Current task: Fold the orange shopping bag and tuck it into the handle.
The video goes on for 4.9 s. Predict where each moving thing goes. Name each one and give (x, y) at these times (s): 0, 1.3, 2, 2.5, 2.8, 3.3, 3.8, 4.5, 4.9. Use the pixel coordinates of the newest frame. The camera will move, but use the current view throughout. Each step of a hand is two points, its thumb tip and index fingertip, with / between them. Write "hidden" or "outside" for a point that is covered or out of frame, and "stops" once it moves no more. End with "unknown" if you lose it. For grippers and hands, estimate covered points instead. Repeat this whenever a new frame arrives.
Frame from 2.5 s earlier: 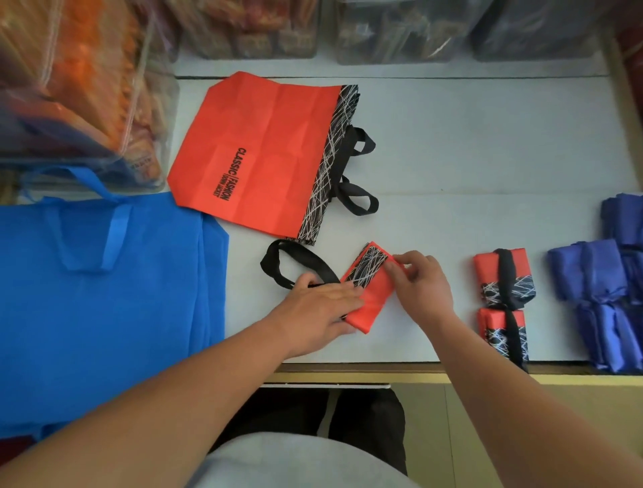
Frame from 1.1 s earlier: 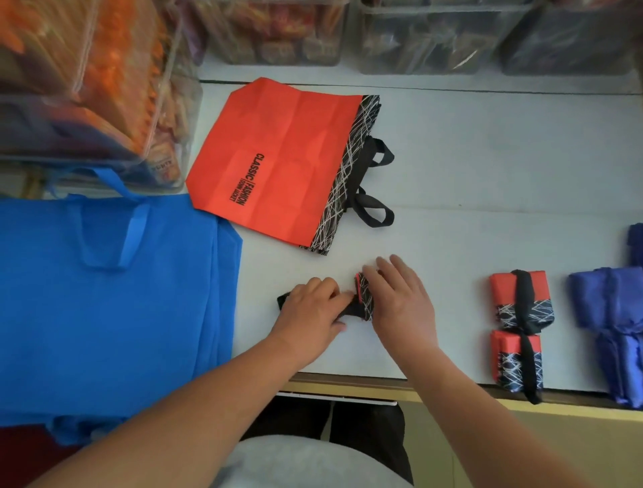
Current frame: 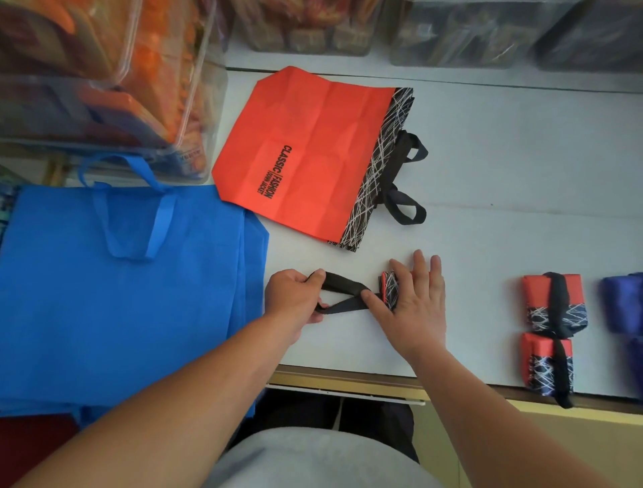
orange shopping bag with black handles: (400, 290) (420, 276) (420, 277) (419, 275) (416, 277) (429, 281) (460, 302) (564, 325) (574, 320)
left hand: (319, 267)/(315, 286) (364, 280)/(350, 282) (366, 287)/(358, 289) (374, 261)/(369, 271) (370, 273)/(362, 287) (378, 276)/(374, 290) (401, 272)/(397, 286) (517, 294)/(540, 299) (525, 337)/(500, 314)
right hand: (366, 292)/(393, 260) (378, 287)/(408, 246) (382, 284)/(407, 247) (382, 277)/(405, 251) (384, 282)/(401, 254) (416, 275)/(437, 251) (462, 312)/(464, 289) (530, 346)/(546, 324) (561, 322)/(581, 285)

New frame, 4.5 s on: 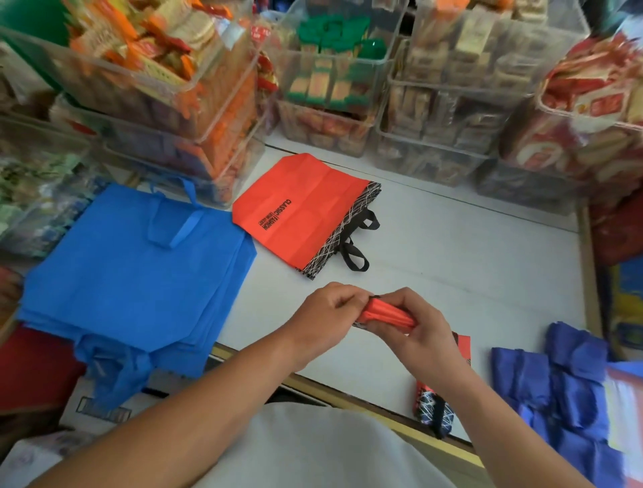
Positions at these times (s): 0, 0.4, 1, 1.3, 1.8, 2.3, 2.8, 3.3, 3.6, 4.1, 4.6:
orange shopping bag with black handles: (386, 315) (390, 314) (396, 309) (387, 315) (394, 313) (393, 316) (387, 306) (385, 355) (397, 365) (406, 383) (390, 370)
left hand: (364, 292)/(379, 299) (367, 320)/(360, 307) (371, 315)/(366, 313) (361, 298)/(368, 307) (377, 294)/(376, 311) (372, 306)/(366, 309) (370, 285)/(366, 289) (382, 350)/(376, 331) (391, 367)/(381, 341) (380, 376)/(384, 352) (298, 290)/(296, 279)
right hand: (367, 325)/(375, 311) (379, 308)/(391, 289) (382, 301)/(395, 292) (374, 310)/(385, 303) (382, 316)/(391, 299) (386, 319)/(384, 309) (382, 314)/(388, 307) (452, 372)/(450, 369) (436, 381)/(449, 351) (439, 383)/(443, 361) (350, 304)/(345, 303)

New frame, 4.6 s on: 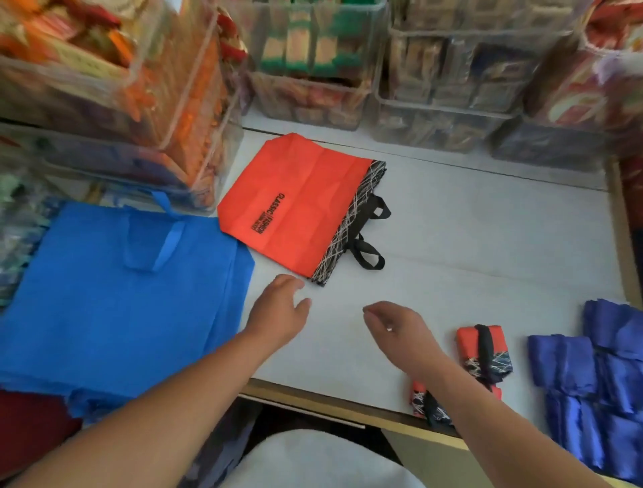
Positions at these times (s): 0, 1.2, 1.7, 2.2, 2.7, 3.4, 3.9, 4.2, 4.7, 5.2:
orange shopping bag with black handles: (301, 206) (318, 279) (331, 304) (337, 291) (326, 311) (340, 321) (333, 319) (336, 320) (335, 308) (342, 312)
left hand: (310, 304)/(304, 289) (342, 285)/(343, 269) (282, 375)/(282, 312) (280, 332)/(285, 313) (271, 303)/(260, 311) (294, 326)/(301, 293) (292, 329)/(303, 288) (283, 346)/(303, 290) (291, 313)/(296, 307) (292, 303)/(316, 272)
right hand: (372, 317)/(366, 315) (409, 258)/(398, 259) (319, 360)/(327, 341) (310, 364)/(329, 321) (347, 388)/(357, 359) (374, 312)/(388, 310) (356, 301)/(358, 275) (357, 269)/(356, 245) (351, 345)/(354, 329) (370, 299)/(386, 290)

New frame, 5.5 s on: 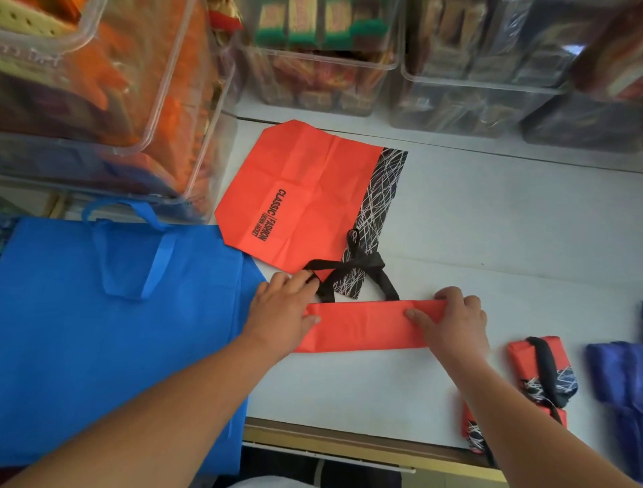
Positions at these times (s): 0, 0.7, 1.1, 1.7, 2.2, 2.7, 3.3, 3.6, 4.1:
orange shopping bag with black handles: (367, 325) (370, 301) (372, 319) (388, 323) (370, 318) (370, 319) (372, 340) stops
left hand: (316, 321)/(315, 286) (303, 376)/(312, 341) (365, 354)/(370, 318) (341, 344)/(336, 335) (308, 348)/(335, 313) (352, 359)/(366, 326) (369, 327)/(350, 316) (353, 359)/(347, 317) (336, 365)/(341, 366)
right hand: (410, 309)/(436, 300) (361, 349)/(356, 322) (370, 356)/(359, 345) (400, 326)/(400, 347) (379, 305)/(393, 313) (378, 283)/(384, 270) (377, 325)/(379, 315) (379, 322)/(375, 307) (365, 330)/(360, 299)

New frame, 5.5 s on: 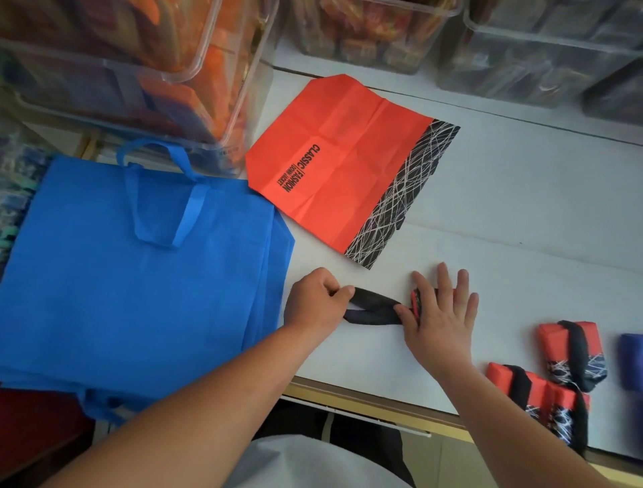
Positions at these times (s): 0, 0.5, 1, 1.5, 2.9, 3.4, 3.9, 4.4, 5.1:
orange shopping bag with black handles: (427, 307) (429, 296) (429, 293) (429, 292) (428, 292) (415, 302) (419, 306) (526, 375) (633, 420)
left hand: (348, 285)/(335, 293) (355, 310)/(358, 298) (355, 322)/(352, 324) (356, 278)/(353, 290) (375, 281)/(367, 289) (374, 278)/(368, 287) (388, 282)/(383, 294) (472, 310)/(461, 324) (636, 374)/(609, 379)
right hand: (401, 301)/(416, 277) (389, 292)/(418, 262) (388, 296)/(415, 258) (381, 297)/(415, 259) (383, 295)/(413, 259) (408, 292)/(399, 269) (412, 291)/(430, 298) (521, 409)/(536, 380) (593, 417)/(632, 413)

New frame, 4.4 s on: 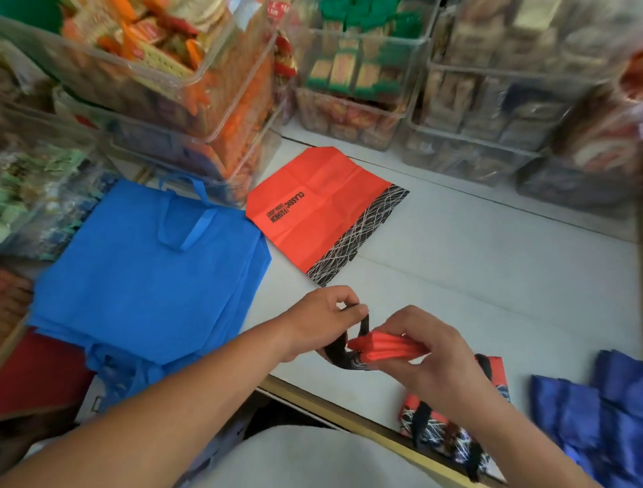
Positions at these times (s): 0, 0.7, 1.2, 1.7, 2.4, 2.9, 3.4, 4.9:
orange shopping bag with black handles: (384, 349) (417, 365) (430, 354) (423, 362) (434, 346) (424, 331) (436, 329) hidden
left hand: (365, 306)/(358, 317) (407, 325)/(412, 340) (416, 328)/(406, 341) (402, 326)/(406, 336) (410, 322)/(412, 332) (396, 300)/(393, 305) (423, 311)/(417, 289) (311, 294)/(307, 284)
right hand: (366, 363)/(374, 341) (402, 366)/(415, 358) (414, 354)/(427, 337) (398, 339)/(414, 325) (412, 338)/(424, 324) (417, 330)/(435, 321) (438, 307)/(432, 307) (410, 312)/(415, 304)

